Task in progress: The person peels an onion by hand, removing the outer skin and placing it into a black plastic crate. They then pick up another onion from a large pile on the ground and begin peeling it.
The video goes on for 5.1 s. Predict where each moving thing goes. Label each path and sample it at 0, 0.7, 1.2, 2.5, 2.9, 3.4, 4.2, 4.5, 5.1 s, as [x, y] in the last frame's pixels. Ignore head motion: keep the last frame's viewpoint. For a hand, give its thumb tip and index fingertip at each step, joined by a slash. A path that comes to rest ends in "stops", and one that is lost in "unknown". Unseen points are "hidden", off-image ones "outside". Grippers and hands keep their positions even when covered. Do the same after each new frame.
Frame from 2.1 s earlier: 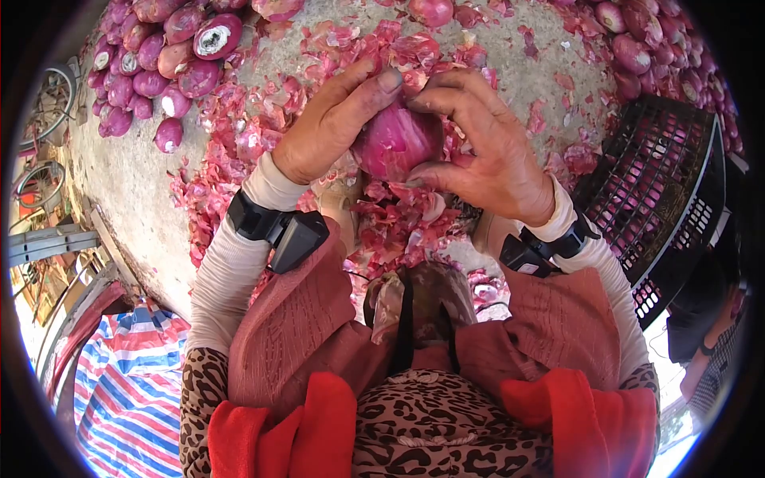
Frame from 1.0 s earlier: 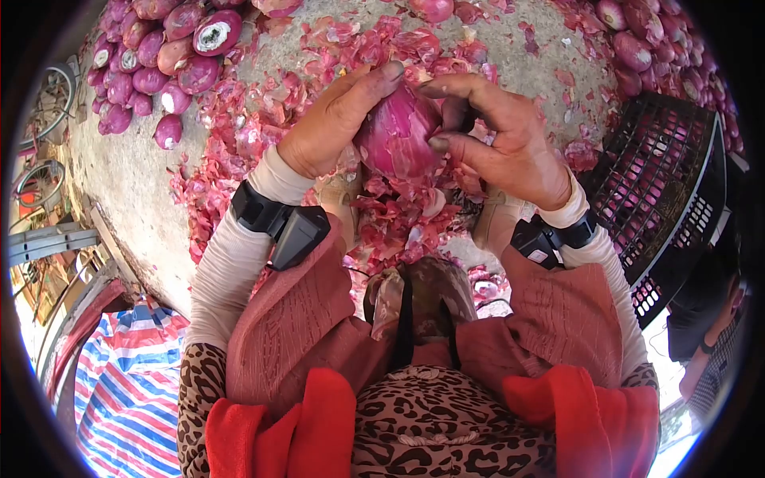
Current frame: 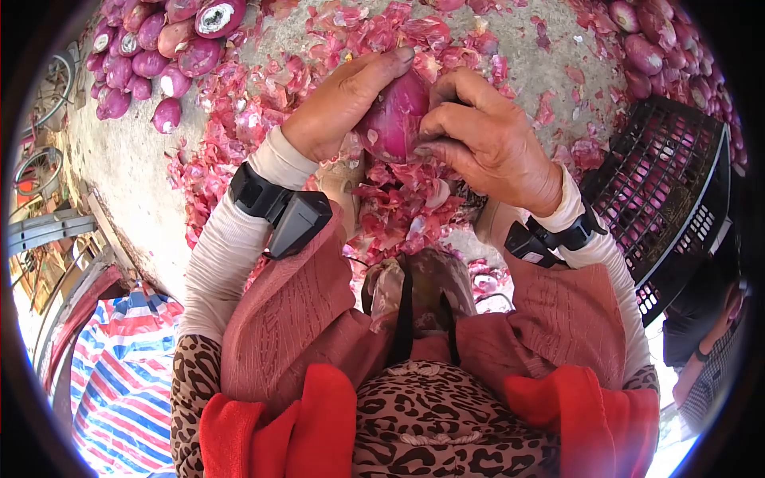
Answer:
red onion: [393, 115] [398, 103] [395, 90] [403, 92] [405, 92] [408, 88] [420, 92] stops
left hand: [400, 58]/[417, 67] [388, 43]/[411, 62] [363, 26]/[396, 41] [380, 34]/[401, 49] [381, 35]/[397, 49] [381, 34]/[394, 45] [392, 45]/[401, 52] [383, 39]/[415, 49] [404, 57]/[404, 52]
right hand: [434, 150]/[419, 121] [470, 139]/[454, 128] [469, 126]/[460, 80] [441, 106]/[452, 72] [449, 100]/[454, 74] [455, 97]/[459, 78] [477, 77]/[483, 69] [487, 87]/[495, 75] [456, 98]/[466, 80]

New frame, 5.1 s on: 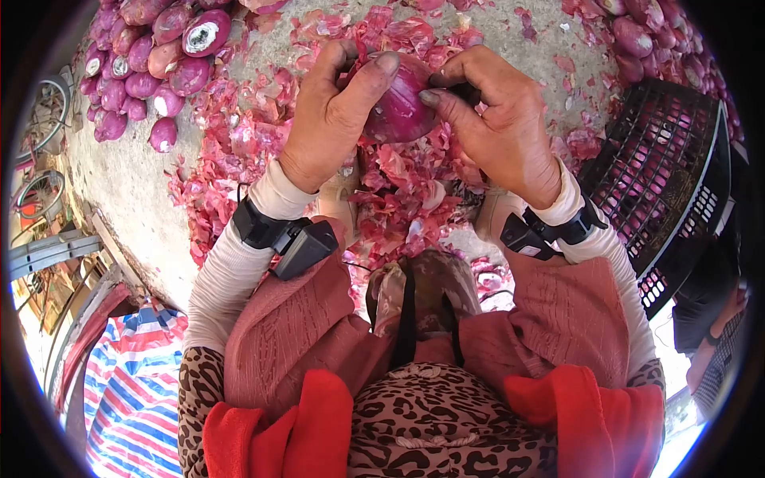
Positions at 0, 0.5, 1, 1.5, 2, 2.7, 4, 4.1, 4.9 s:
red onion: [398, 99] [398, 100] [401, 105] [397, 103] [404, 108] [392, 136] [380, 117] [383, 116] [363, 107]
left hand: [379, 64]/[380, 58] [380, 61]/[371, 71] [384, 62]/[378, 74] [390, 66]/[376, 71] [360, 59]/[393, 58] [365, 63]/[409, 77] [341, 55]/[377, 61] [344, 58]/[383, 66] [308, 52]/[373, 55]
right hand: [434, 100]/[443, 80] [446, 89]/[447, 75] [429, 103]/[440, 83] [434, 99]/[443, 84] [466, 85]/[463, 71] [427, 153]/[408, 72] [416, 160]/[407, 74] [419, 162]/[412, 75] [416, 149]/[416, 105]

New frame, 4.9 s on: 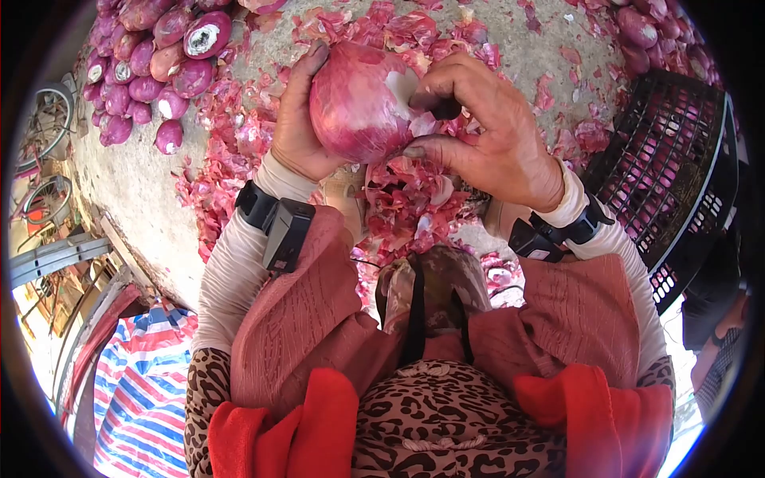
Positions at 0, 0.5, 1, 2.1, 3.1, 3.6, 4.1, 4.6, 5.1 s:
red onion: [365, 103] [345, 85] [361, 89] [372, 93] [368, 88] [368, 92] [356, 72] [369, 79] [351, 68]
left hand: [307, 50]/[373, 50] [275, 50]/[336, 32] [314, 60]/[376, 43] [323, 53]/[393, 48] [329, 51]/[387, 47] [355, 72]/[391, 53] [371, 95]/[350, 43] [318, 46]/[379, 39] [295, 38]/[352, 28]
right hand: [420, 145]/[417, 99] [431, 218]/[421, 197] [421, 124]/[423, 72] [440, 112]/[442, 82] [430, 116]/[436, 84] [437, 132]/[435, 116] [428, 178]/[426, 163] [428, 111]/[438, 88] [426, 149]/[425, 128]

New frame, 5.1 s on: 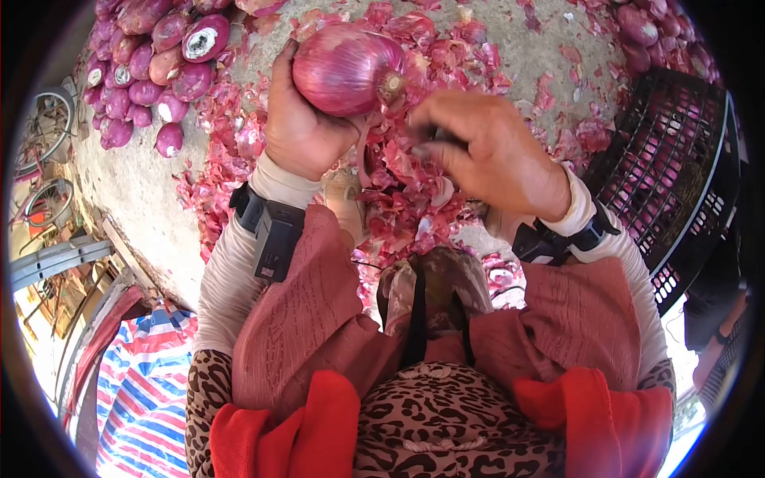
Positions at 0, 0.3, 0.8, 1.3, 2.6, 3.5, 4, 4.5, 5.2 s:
red onion: [348, 71] [367, 81] [358, 69] [362, 73] [397, 75] [395, 91] [395, 104] [395, 120] [381, 127]
left hand: [291, 42]/[348, 31] [310, 45]/[368, 39] [295, 46]/[352, 31] [310, 52]/[360, 33] [322, 42]/[398, 42] [337, 40]/[394, 50] [358, 48]/[392, 54] [379, 67]/[408, 77] [369, 77]/[399, 80]
right hand: [423, 152]/[422, 131] [421, 105]/[426, 77] [413, 125]/[402, 97] [454, 67]/[455, 52] [453, 74]/[438, 29] [425, 136]/[427, 56] [432, 145]/[408, 80] [430, 160]/[419, 103] [422, 152]/[406, 127]

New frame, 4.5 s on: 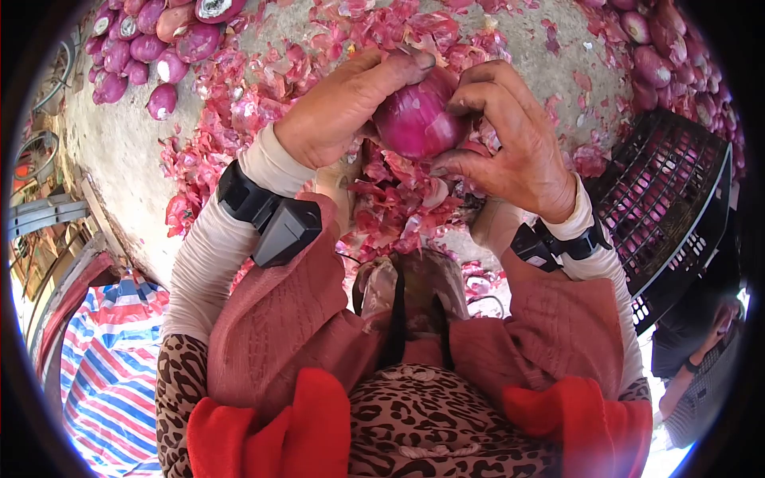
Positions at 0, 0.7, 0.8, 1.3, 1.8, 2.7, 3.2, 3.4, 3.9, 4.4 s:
red onion: [421, 114] [405, 118] [404, 120] [388, 118] [394, 140] [392, 110] [397, 116] [397, 114] [400, 103] [398, 120]
left hand: [415, 56]/[437, 73] [403, 65]/[428, 74] [403, 65]/[425, 75] [374, 59]/[405, 74] [389, 76]/[414, 85] [378, 50]/[404, 63] [396, 65]/[420, 80] [395, 64]/[416, 78] [382, 41]/[411, 58] [395, 60]/[414, 75]
right hand: [448, 160]/[454, 101] [443, 151]/[436, 122] [444, 143]/[436, 118] [449, 150]/[434, 138] [428, 176]/[420, 153] [423, 141]/[416, 102] [434, 138]/[430, 113] [442, 135]/[433, 117] [459, 134]/[441, 90] [439, 158]/[422, 122]

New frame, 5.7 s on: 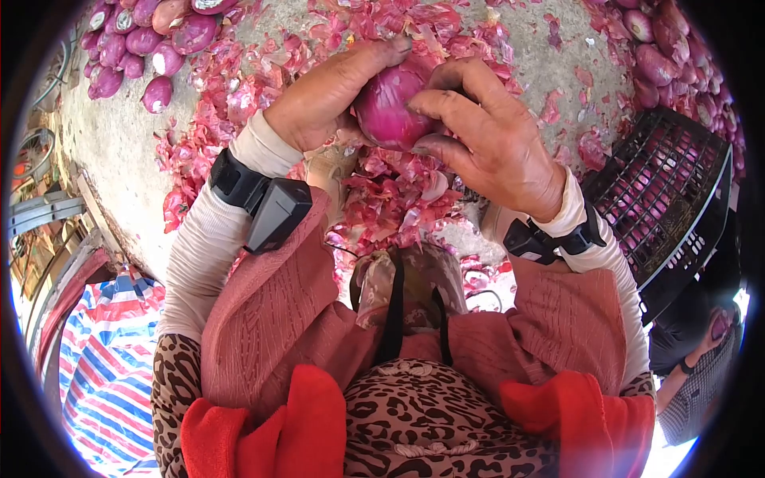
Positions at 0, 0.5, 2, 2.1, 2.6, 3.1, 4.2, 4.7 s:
red onion: [398, 104] [397, 95] [395, 86] [396, 83] [394, 90] stops
left hand: [396, 45]/[416, 62] [395, 39]/[414, 59] [377, 29]/[405, 46] [374, 25]/[402, 39] [376, 33]/[408, 51] [374, 32]/[407, 48] [379, 33]/[410, 52] [379, 38]/[408, 57]
right hand: [434, 142]/[419, 103] [444, 138]/[435, 127] [441, 159]/[435, 144] [448, 165]/[441, 146] [436, 135]/[416, 113] [435, 132]/[416, 115] [443, 123]/[431, 106] [436, 124]/[428, 113]

